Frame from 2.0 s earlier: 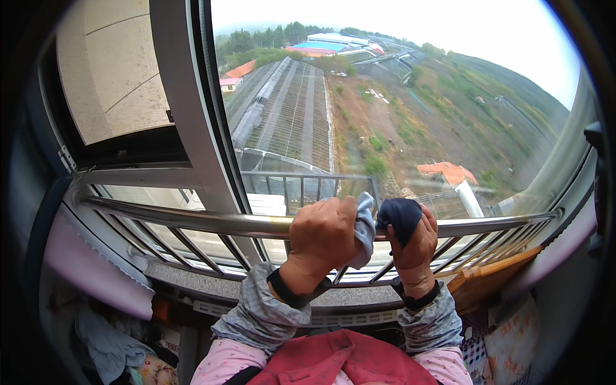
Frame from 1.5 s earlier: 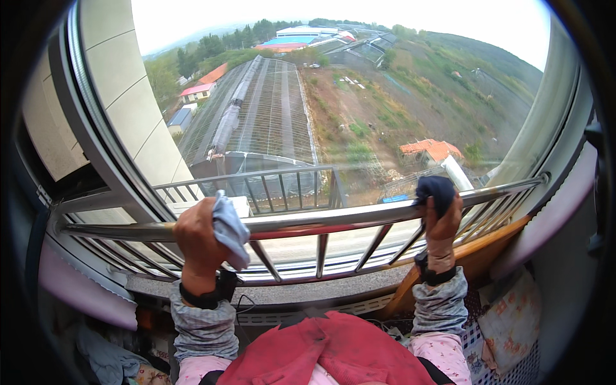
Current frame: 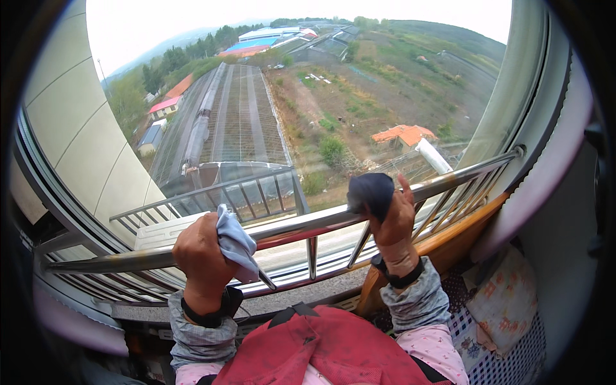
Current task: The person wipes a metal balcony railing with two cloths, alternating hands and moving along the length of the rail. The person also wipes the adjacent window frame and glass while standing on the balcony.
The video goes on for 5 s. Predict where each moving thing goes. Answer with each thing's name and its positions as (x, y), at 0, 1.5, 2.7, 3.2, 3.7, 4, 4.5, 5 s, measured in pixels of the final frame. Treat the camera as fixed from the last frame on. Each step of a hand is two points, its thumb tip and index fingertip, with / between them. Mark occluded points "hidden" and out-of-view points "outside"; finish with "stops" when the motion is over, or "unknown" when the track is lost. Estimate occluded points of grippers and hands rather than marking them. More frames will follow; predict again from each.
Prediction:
dark navy cloth: (371, 194) (429, 207) (405, 226) (370, 231) (368, 235) (369, 233) (368, 242) (320, 249)
left hand: (238, 234)/(218, 217) (240, 234)/(225, 218) (239, 230)/(226, 220) (239, 231)/(227, 221) (241, 232)/(226, 219) (240, 232)/(227, 220) (239, 231)/(227, 218) (240, 230)/(230, 223)
right hand: (364, 206)/(375, 188) (425, 203)/(428, 195) (397, 230)/(402, 219) (363, 234)/(368, 221) (358, 236)/(364, 227) (361, 234)/(366, 225) (360, 248)/(365, 238) (314, 261)/(314, 249)

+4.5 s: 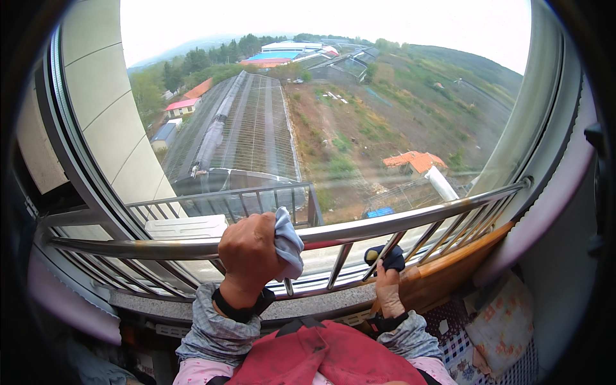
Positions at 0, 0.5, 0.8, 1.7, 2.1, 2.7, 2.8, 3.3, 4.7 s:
light blue cloth: (288, 244) (289, 244) (290, 243) (291, 243) (290, 242) (272, 246) (256, 247) (188, 250) (327, 245)
dark navy cloth: (386, 257) (342, 259) (343, 255) (345, 268) (418, 250) (374, 217) (425, 208) (356, 219) (394, 216)
left hand: (279, 233)/(270, 219) (282, 231)/(273, 223) (284, 236)/(274, 221) (281, 231)/(275, 224) (281, 233)/(273, 220) (266, 235)/(257, 224) (251, 238)/(241, 227) (192, 240)/(171, 229) (321, 233)/(317, 218)
right hand: (378, 262)/(383, 253) (336, 270)/(337, 259) (335, 254)/(337, 243) (341, 275)/(338, 265) (416, 253)/(426, 242) (367, 226)/(383, 213) (414, 208)/(428, 200) (342, 225)/(364, 217) (395, 226)/(403, 208)

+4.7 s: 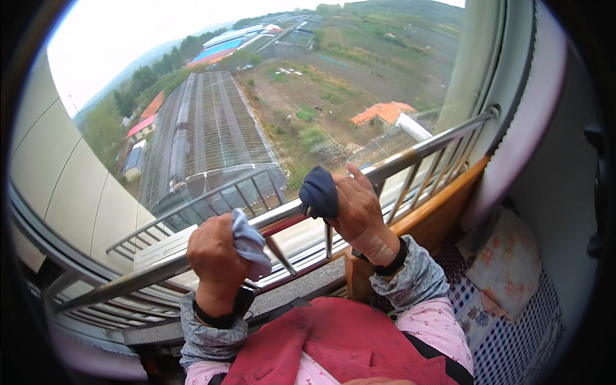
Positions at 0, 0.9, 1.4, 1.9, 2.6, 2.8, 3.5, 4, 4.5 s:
light blue cloth: (249, 244) (225, 245) (215, 250) (195, 264) (196, 262) (193, 266) (195, 272) (210, 260) (239, 239)
dark navy cloth: (319, 193) (398, 154) (459, 126) (485, 117) (471, 160) (469, 146) (453, 172) (458, 157) (444, 177)
left hand: (240, 233)/(229, 220) (227, 233)/(204, 217) (218, 240)/(188, 219) (187, 248)/(159, 230) (187, 245)/(161, 229) (187, 249)/(159, 233) (188, 256)/(159, 241) (204, 246)/(173, 229) (239, 228)/(219, 220)
right hand: (325, 202)/(324, 182) (396, 161)/(404, 144) (454, 140)/(462, 127) (478, 120)/(483, 114) (475, 159)/(478, 156) (470, 143)/(473, 139) (452, 169)/(454, 164) (457, 161)/(462, 150) (438, 169)/(441, 169)

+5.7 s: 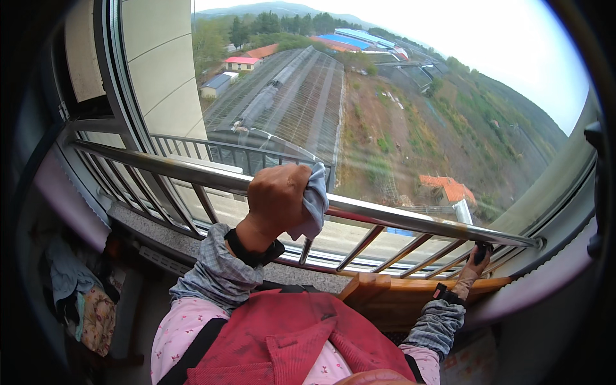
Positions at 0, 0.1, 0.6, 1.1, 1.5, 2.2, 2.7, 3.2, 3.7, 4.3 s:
light blue cloth: (315, 200) (315, 200) (320, 200) (321, 199) (320, 199) (316, 202) (319, 204) (319, 205) (321, 205) (210, 175)
dark navy cloth: (482, 251) (480, 251) (452, 266) (468, 255) (438, 262) (410, 204) (535, 132) (403, 60) (329, 55) (548, 84)
left hand: (312, 187)/(305, 179) (311, 187)/(305, 179) (312, 187)/(308, 176) (311, 185)/(309, 177) (311, 186)/(308, 177) (311, 188)/(305, 183) (311, 185)/(305, 188) (311, 190)/(305, 188) (315, 192)/(308, 190) (204, 149)/(200, 151)
right hand: (476, 248)/(484, 247) (473, 249)/(481, 248) (448, 266)/(457, 261) (463, 250)/(469, 246) (433, 262)/(441, 257) (395, 223)/(402, 218) (522, 139)/(532, 135) (412, 101)/(407, 85) (325, 101)/(311, 88) (537, 82)/(543, 75)

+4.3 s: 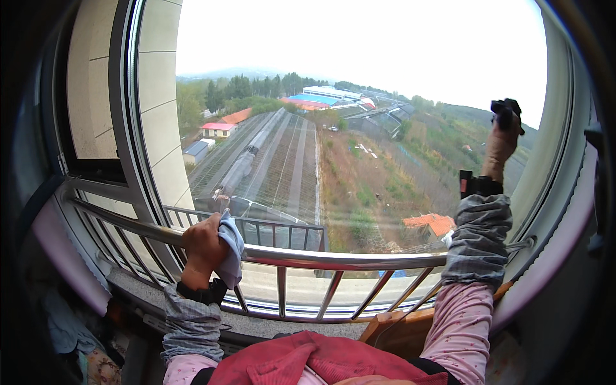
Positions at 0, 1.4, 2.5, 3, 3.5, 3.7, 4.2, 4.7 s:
dark navy cloth: (506, 113) (280, 59) outside outside (527, 111) (511, 75) (267, 30) (476, 57)
right hand: (497, 115)/(501, 106) (274, 83)/(269, 77) outside outside (519, 108)/(525, 105) (505, 76)/(511, 69) (264, 54)/(250, 45) (471, 75)/(470, 53)

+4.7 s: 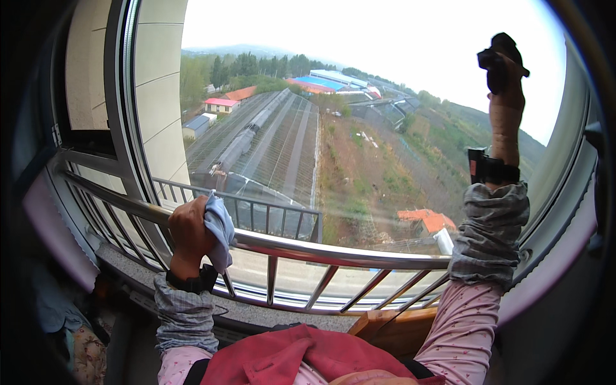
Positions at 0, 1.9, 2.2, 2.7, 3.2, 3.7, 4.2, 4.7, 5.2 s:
light blue cloth: (219, 230) (291, 249) (292, 250) (295, 249) (292, 250) (300, 251) (302, 251) (303, 251) (288, 250)
dark navy cloth: (501, 60) (484, 237) (444, 188) (511, 207) (504, 128) (535, 164) (496, 85) (504, 58) (512, 61)
left hand: (213, 209)/(207, 207) (293, 232)/(288, 222) (292, 233)/(286, 222) (299, 235)/(289, 227) (295, 237)/(288, 226) (299, 237)/(291, 231) (301, 237)/(292, 235) (302, 237)/(293, 235) (289, 237)/(282, 226)
right hand: (494, 77)/(496, 55) (476, 241)/(483, 230) (437, 213)/(439, 198) (500, 204)/(512, 195) (486, 135)/(496, 123) (528, 158)/(534, 155) (483, 101)/(487, 87) (496, 64)/(496, 51) (521, 62)/(517, 53)

